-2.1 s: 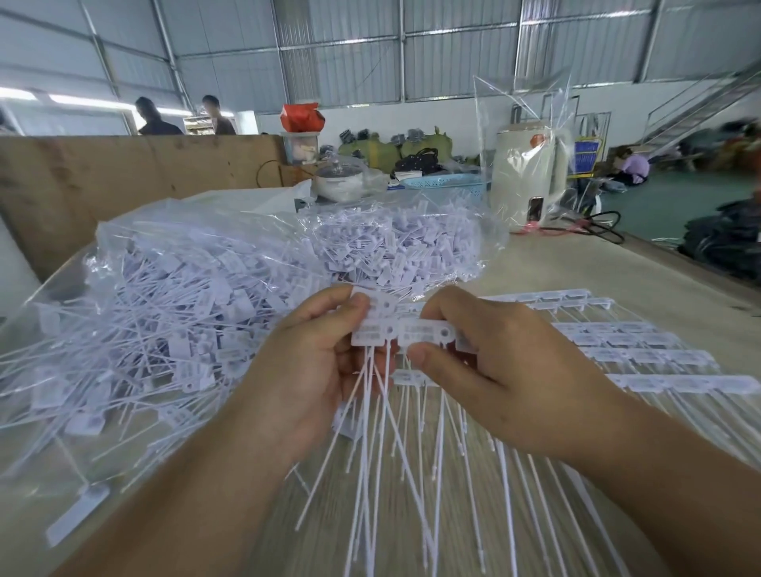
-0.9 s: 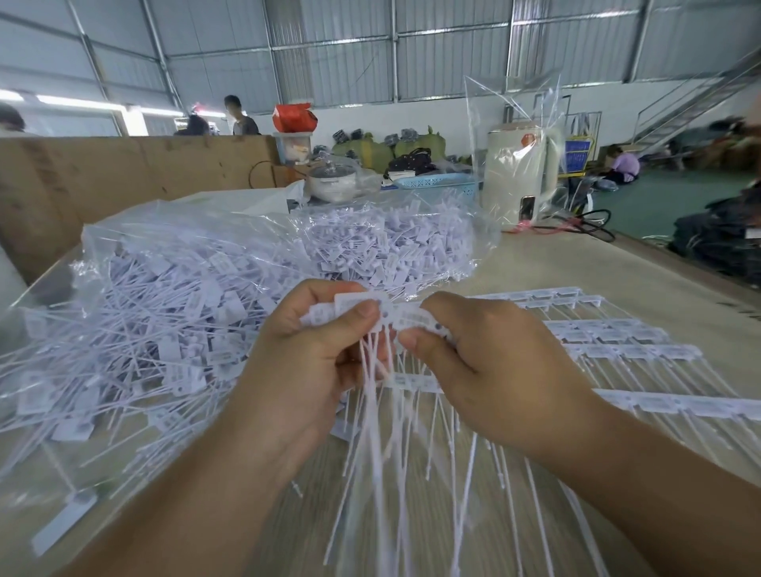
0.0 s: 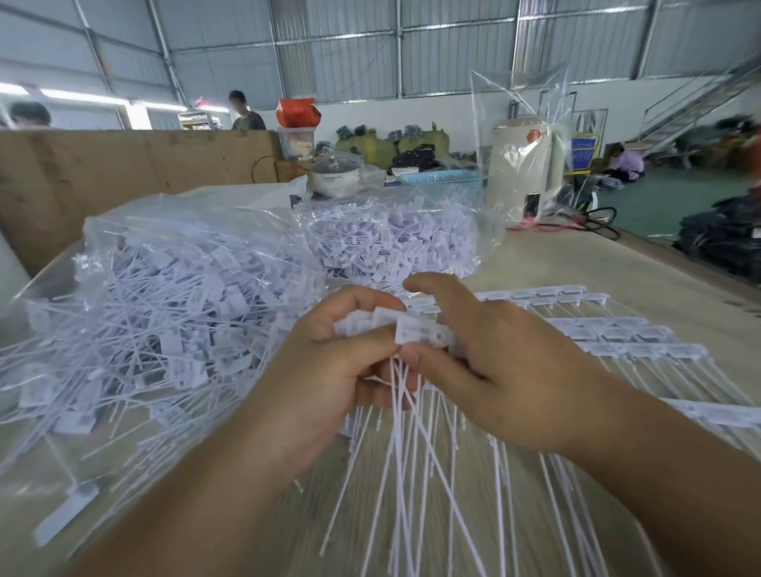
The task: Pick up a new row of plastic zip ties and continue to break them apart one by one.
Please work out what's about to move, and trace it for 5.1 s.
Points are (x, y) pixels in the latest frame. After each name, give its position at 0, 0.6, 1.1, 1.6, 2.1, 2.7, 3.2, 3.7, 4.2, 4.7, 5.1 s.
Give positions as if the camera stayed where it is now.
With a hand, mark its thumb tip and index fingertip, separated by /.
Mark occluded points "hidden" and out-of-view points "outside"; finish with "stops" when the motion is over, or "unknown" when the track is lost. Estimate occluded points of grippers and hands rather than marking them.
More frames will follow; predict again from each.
short row of white zip ties: (428, 333) (430, 335) (428, 318) (482, 273) (425, 348) (419, 328) (424, 318) (421, 302) (433, 335) stops
bunch of separated white zip ties: (371, 324) (367, 320) (356, 312) (355, 312) (372, 324) (349, 308) (350, 309) (346, 305) (366, 318) (365, 315) (358, 315)
left hand: (411, 338)/(414, 318) (402, 330)/(396, 307) (385, 308)/(380, 297) (372, 302)/(370, 292) (408, 323)/(406, 314) (381, 315)/(362, 289) (383, 311)/(370, 291) (379, 301)/(361, 285) (402, 320)/(393, 303) (415, 334)/(387, 299) (397, 336)/(376, 301)
right hand: (400, 342)/(396, 283) (408, 349)/(430, 351) (410, 330)/(448, 343) (461, 274)/(512, 311) (390, 361)/(382, 305) (409, 339)/(441, 356) (411, 325)/(462, 353) (408, 304)/(461, 343) (403, 339)/(409, 321) (401, 353)/(411, 334) (412, 347)/(445, 363)

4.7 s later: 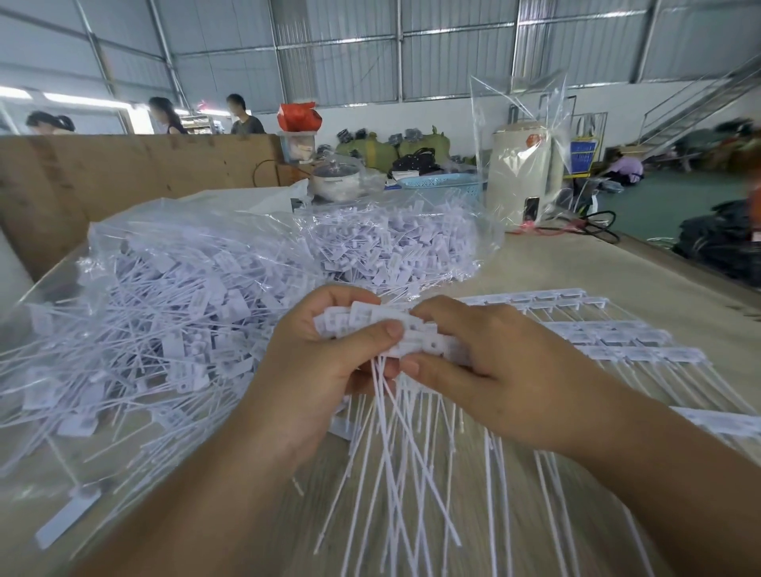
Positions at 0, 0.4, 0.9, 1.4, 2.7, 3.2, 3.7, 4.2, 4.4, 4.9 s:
short row of white zip ties: (434, 344) (430, 343) (422, 326) (505, 261) (425, 338) (431, 314) (422, 304) (461, 284) (429, 330) (421, 324)
bunch of separated white zip ties: (366, 320) (359, 320) (349, 310) (375, 322) (360, 317) (359, 306) (351, 303) (326, 299) (364, 313) (374, 314)
left hand: (415, 338)/(388, 304) (398, 341)/(377, 306) (387, 323)/(366, 291) (399, 327)/(375, 294) (395, 341)/(369, 300) (393, 315)/(365, 285) (379, 307)/(348, 279) (331, 295)/(311, 275) (405, 338)/(378, 294) (409, 334)/(380, 288)
right hand: (402, 357)/(412, 338) (412, 351)/(445, 367) (407, 331)/(442, 359) (485, 259)/(498, 289) (410, 345)/(450, 372) (416, 314)/(453, 354) (410, 299)/(444, 347) (446, 281)/(460, 320) (407, 334)/(399, 292) (400, 331)/(383, 307)

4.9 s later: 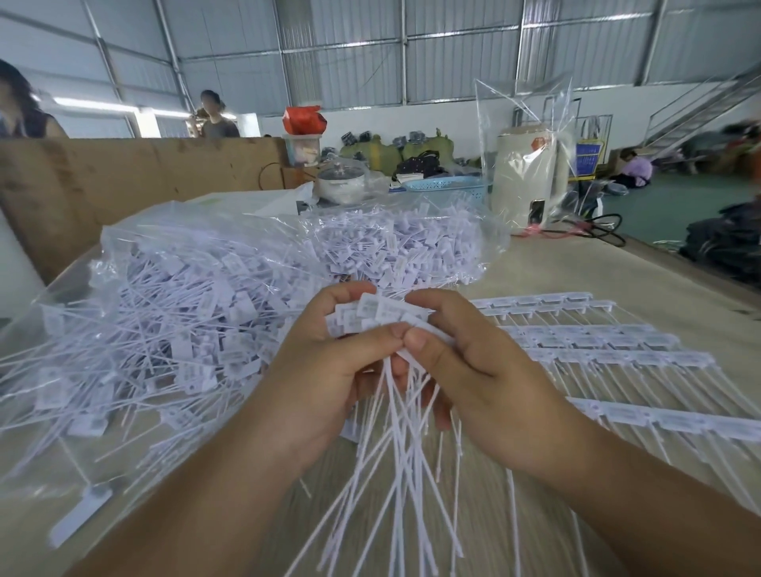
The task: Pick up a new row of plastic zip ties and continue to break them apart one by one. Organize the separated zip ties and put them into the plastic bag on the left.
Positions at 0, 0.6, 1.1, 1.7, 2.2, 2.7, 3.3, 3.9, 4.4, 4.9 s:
bunch of separated white zip ties: (380, 316) (399, 327) (400, 330) (406, 327) (412, 318) (346, 345) hidden hidden hidden hidden
long row of white zip ties: (594, 409) (594, 409) (594, 409) (594, 409) (594, 409) (595, 410) (591, 403) (601, 388) (658, 407) (616, 401)
left hand: (416, 337)/(387, 291) (415, 371)/(408, 297) (431, 380)/(394, 261) (430, 388)/(396, 253) (445, 401)/(452, 388) (342, 364)/(315, 375) (379, 361)/(399, 325) (398, 326)/(414, 340) (415, 346)/(421, 378) (417, 343)/(407, 391)
right hand: (407, 334)/(390, 310) (414, 331)/(403, 321) (415, 333)/(413, 318) (407, 349)/(399, 317) (419, 314)/(415, 294) (423, 386)/(421, 380) (450, 390)/(406, 361) (448, 382)/(401, 358) (422, 400)/(424, 389) (400, 377)/(426, 383)

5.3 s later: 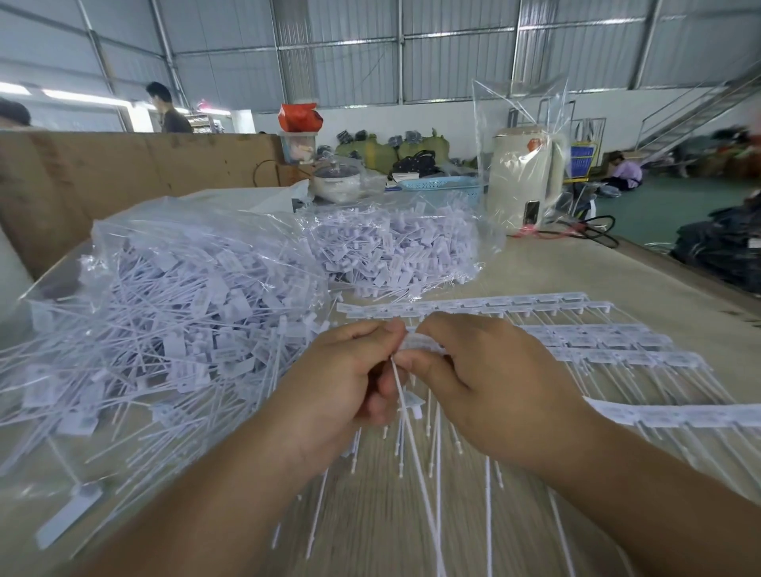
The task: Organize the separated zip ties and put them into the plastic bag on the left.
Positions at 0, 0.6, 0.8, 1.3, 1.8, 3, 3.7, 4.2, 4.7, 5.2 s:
long row of white zip ties: (606, 410) (602, 410) (632, 406) (624, 407) (618, 403) (617, 422) (657, 417) (605, 382) (624, 379) (449, 349)
small bunch of separated white zip ties: hidden hidden (363, 333) (384, 373) (406, 420) (394, 347) (396, 361) (395, 361) (371, 329) (356, 328)
left hand: (408, 323)/(398, 365) (400, 309)/(403, 355) (357, 302)/(378, 327) (413, 310)/(417, 392) (419, 342)/(427, 374) (398, 301)/(420, 319) (414, 311)/(421, 338) (444, 365)/(437, 371) (404, 333)/(408, 335) (395, 327)/(391, 320)
right hand: (399, 348)/(421, 358) (396, 335)/(432, 359) (431, 303)/(476, 334) (391, 374)/(389, 314) (384, 389)/(386, 346) (404, 339)/(435, 357) (403, 360)/(402, 343) (405, 386)/(386, 300) (399, 375)/(428, 367) (413, 363)/(449, 370)

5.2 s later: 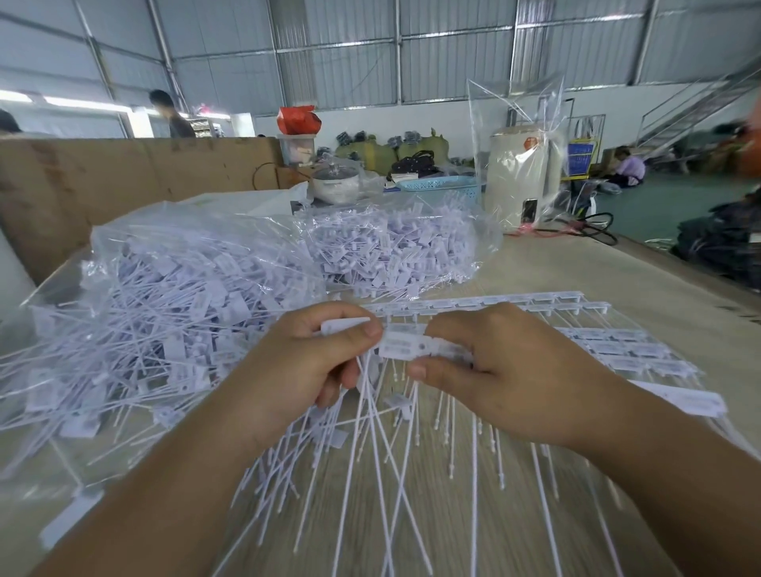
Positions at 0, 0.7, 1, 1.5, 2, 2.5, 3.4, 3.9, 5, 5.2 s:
long row of white zip ties: (440, 349) (436, 368) (436, 366) (426, 348) (413, 336) (415, 327) (433, 364) (424, 353) (405, 323) (403, 321)
small bunch of separated white zip ties: (350, 330) (355, 346) (359, 351) (359, 337) (359, 334) (374, 344) (383, 348) (356, 334) (351, 319) (350, 320)
left hand: (387, 328)/(385, 321) (398, 344)/(393, 346) (399, 344)/(399, 345) (396, 321)/(403, 324) (386, 306)/(397, 322) (378, 303)/(393, 329) (428, 335)/(431, 350) (398, 334)/(401, 328) (368, 297)/(377, 299) (365, 295)/(377, 297)
right hand: (406, 362)/(442, 369) (394, 389)/(422, 403) (406, 380)/(437, 397) (396, 357)/(440, 370) (389, 338)/(427, 351) (386, 332)/(428, 349) (384, 373)/(385, 298) (397, 365)/(433, 380) (390, 342)/(449, 366) (386, 337)/(447, 365)

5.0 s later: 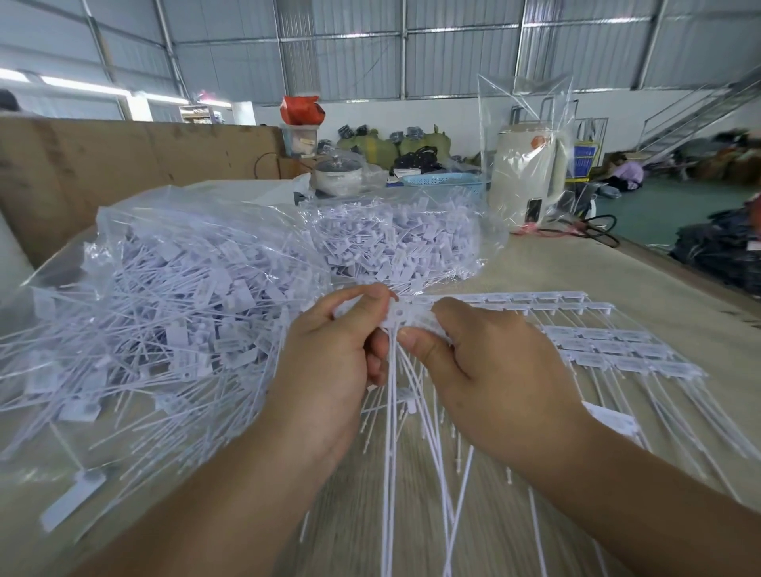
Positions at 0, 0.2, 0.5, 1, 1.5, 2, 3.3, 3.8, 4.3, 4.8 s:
long row of white zip ties: (419, 314) (417, 312) (452, 283) (435, 335) (434, 333) (445, 341) (423, 352) (422, 357) (440, 359) (424, 349)
small bunch of separated white zip ties: (363, 309) (361, 310) (371, 314) (392, 327) (376, 338) (386, 328) (357, 307) (366, 303) (392, 322) (353, 298)
left hand: (380, 287)/(389, 289) (378, 285)/(389, 288) (377, 295)/(384, 293) (404, 282)/(415, 336) (383, 302)/(397, 345) (428, 326)/(418, 337) (397, 314)/(350, 242) (400, 291)/(416, 326) (431, 335)/(443, 341) (402, 306)/(403, 309)
right hand: (406, 331)/(463, 358) (402, 327)/(463, 357) (430, 283)/(479, 335) (402, 336)/(414, 340) (403, 342)/(434, 352) (405, 341)/(433, 359) (386, 360)/(391, 307) (378, 373)/(392, 287) (399, 372)/(403, 300) (399, 359)/(435, 380)

